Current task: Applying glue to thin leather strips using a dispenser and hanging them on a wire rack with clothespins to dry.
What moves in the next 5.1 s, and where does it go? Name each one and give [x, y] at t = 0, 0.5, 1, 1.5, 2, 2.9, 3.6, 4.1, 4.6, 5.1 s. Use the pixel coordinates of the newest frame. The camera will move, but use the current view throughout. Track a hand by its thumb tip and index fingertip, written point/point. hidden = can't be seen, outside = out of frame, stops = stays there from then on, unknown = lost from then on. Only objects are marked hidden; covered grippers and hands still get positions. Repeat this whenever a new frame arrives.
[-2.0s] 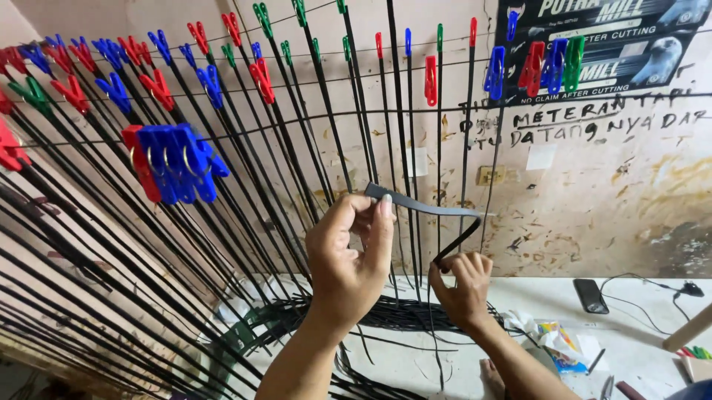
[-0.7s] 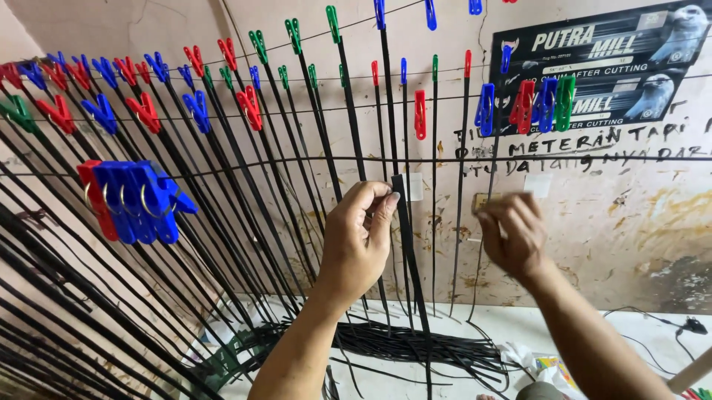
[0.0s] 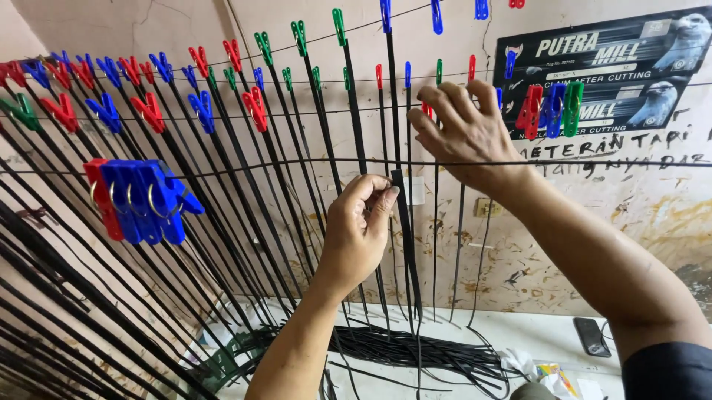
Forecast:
thin black leather strip: [416, 291] [389, 280] [378, 270] [380, 269] [379, 268] [345, 272] [336, 285] [340, 278] [332, 270] [332, 270]
red plastic clothespin: [427, 112] [378, 95] [371, 109] [372, 113] [370, 111] [327, 113] [319, 114] stops
left hand: [391, 191]/[395, 196] [383, 177]/[385, 172] [377, 162]/[381, 163] [368, 152]/[377, 143] [366, 151]/[375, 142] [351, 209]/[344, 191] [349, 224]/[339, 203] [350, 227]/[338, 205] [363, 236]/[351, 211] [394, 277]/[389, 240]
right hand: [421, 123]/[419, 113] [374, 103]/[376, 82] [372, 78]/[371, 88] [370, 81]/[370, 91] [366, 85]/[382, 100] [318, 90]/[326, 100] [314, 93]/[316, 87] [331, 114]/[324, 93] [337, 157]/[328, 149] [352, 223]/[338, 203]

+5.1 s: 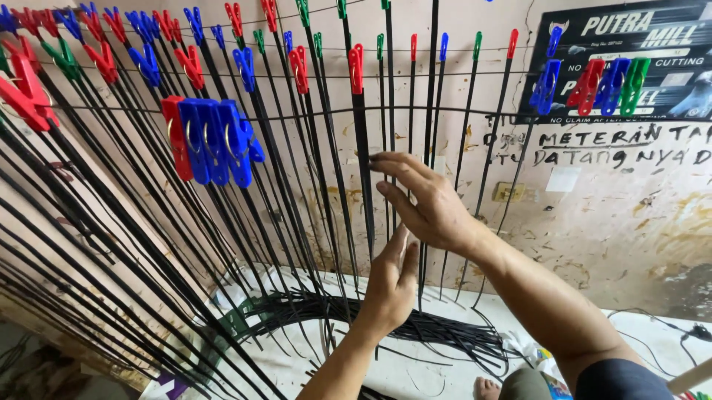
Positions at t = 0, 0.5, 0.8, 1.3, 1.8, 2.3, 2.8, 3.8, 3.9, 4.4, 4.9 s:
left hand: [417, 244]/[413, 209] [424, 314]/[431, 289] [430, 368]/[434, 344] outside outside outside outside outside outside outside outside
right hand: [382, 187]/[370, 167] [380, 267]/[368, 247] [381, 312]/[375, 303] [395, 354]/[396, 353] [403, 385]/[404, 388] outside outside outside outside outside outside

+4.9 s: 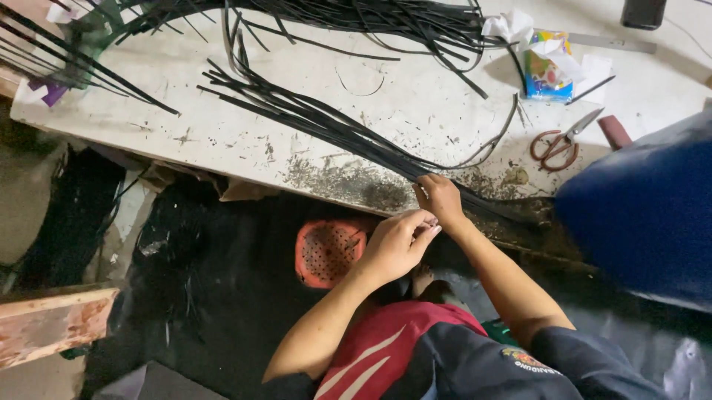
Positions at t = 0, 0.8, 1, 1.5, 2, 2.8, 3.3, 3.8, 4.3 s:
thin black leather strip: [358, 126] [358, 126] [358, 126] [342, 114] [336, 119] [322, 121] [320, 123] [318, 121] [324, 122]
left hand: [436, 229]/[435, 223] [457, 216]/[453, 208] [458, 217]/[453, 209] [447, 234]/[444, 225] [443, 258]/[440, 251] [428, 272]/[427, 264] [443, 291]/[442, 283] [447, 287]/[448, 279] [463, 285]/[463, 278]
right hand: [415, 188]/[417, 183] [418, 166]/[418, 159] [418, 165]/[417, 159] [424, 153]/[426, 150] [423, 150]/[424, 141] [412, 164]/[411, 155] [412, 174]/[411, 166] [412, 168]/[409, 159] [420, 169]/[417, 159]

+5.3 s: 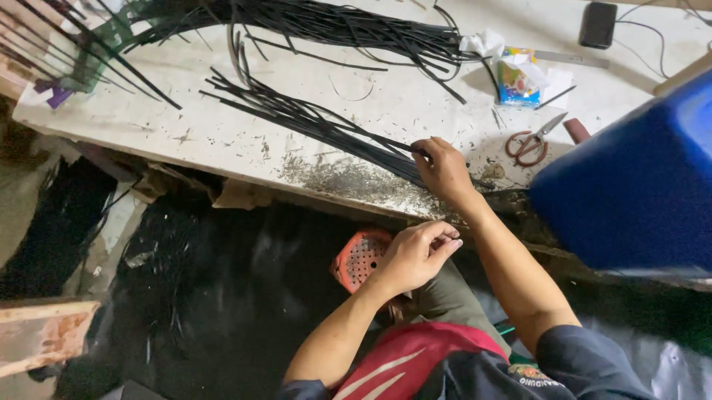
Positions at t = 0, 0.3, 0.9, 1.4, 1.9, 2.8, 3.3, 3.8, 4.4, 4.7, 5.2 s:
thin black leather strip: [325, 113] [344, 118] [449, 120] [593, 32] outside outside outside outside outside outside outside
left hand: [457, 244]/[457, 237] [463, 224]/[461, 216] [586, 178]/[582, 181] [691, 67]/[683, 73] outside/[703, 87] outside outside outside outside outside outside
right hand: [414, 157]/[411, 147] [438, 142]/[436, 133] [572, 129]/[562, 107] [707, 151]/outside outside outside outside outside outside outside outside

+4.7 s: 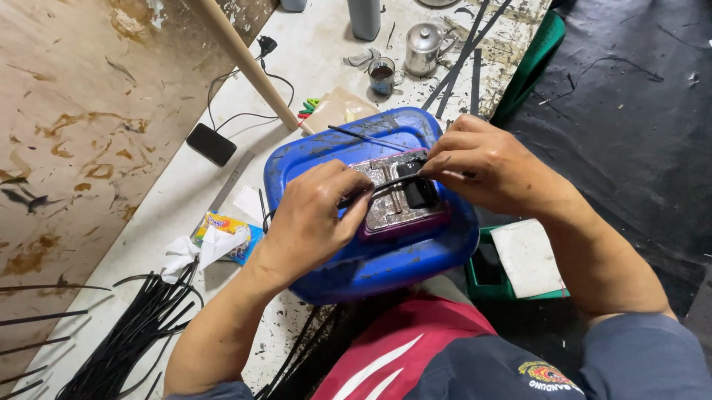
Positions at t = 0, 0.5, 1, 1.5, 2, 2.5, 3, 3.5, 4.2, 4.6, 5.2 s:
thin black leather strip: [267, 220] [269, 220] [272, 219] [278, 237] [282, 235] [281, 235] [282, 234] [285, 237] [296, 234] [300, 231] [313, 221]
left hand: [368, 195]/[370, 189] [387, 191]/[390, 185] [385, 192]/[392, 186] [385, 191]/[392, 190] [384, 195]/[389, 194] [384, 195]/[392, 193] [387, 195]/[392, 194] [385, 194]/[393, 191] [388, 191]/[393, 186] stops
right hand: [429, 169]/[427, 176] [448, 165]/[442, 165] [421, 174]/[420, 178] [430, 172]/[427, 172] [448, 174]/[449, 179] [444, 174]/[444, 176] [454, 175]/[453, 174] [422, 179]/[420, 179] [439, 173]/[439, 175] [432, 173]/[435, 175] [417, 177]/[421, 179]

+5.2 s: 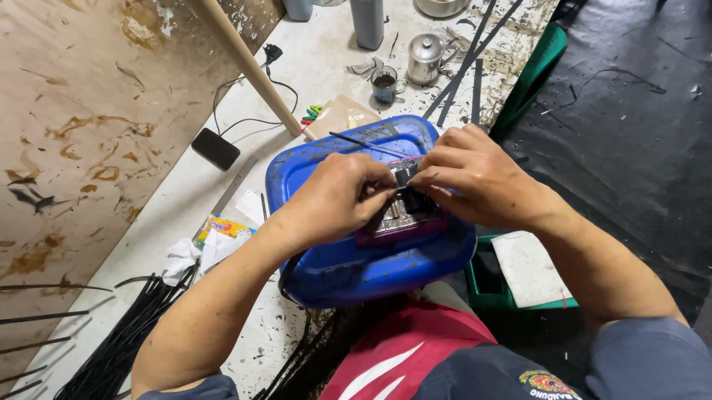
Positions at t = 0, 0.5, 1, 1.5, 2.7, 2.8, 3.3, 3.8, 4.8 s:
thin black leather strip: [314, 226] [328, 212] [343, 202] [366, 194] [401, 191] [404, 190] [408, 190] [407, 190] [413, 190]
right hand: [417, 185]/[421, 187] [442, 182]/[444, 182] [451, 180]/[452, 180] [418, 186]/[420, 189] [455, 185]/[456, 182] [448, 183]/[450, 180] [440, 180]/[441, 183] [418, 186]/[422, 187] [430, 183]/[434, 183]

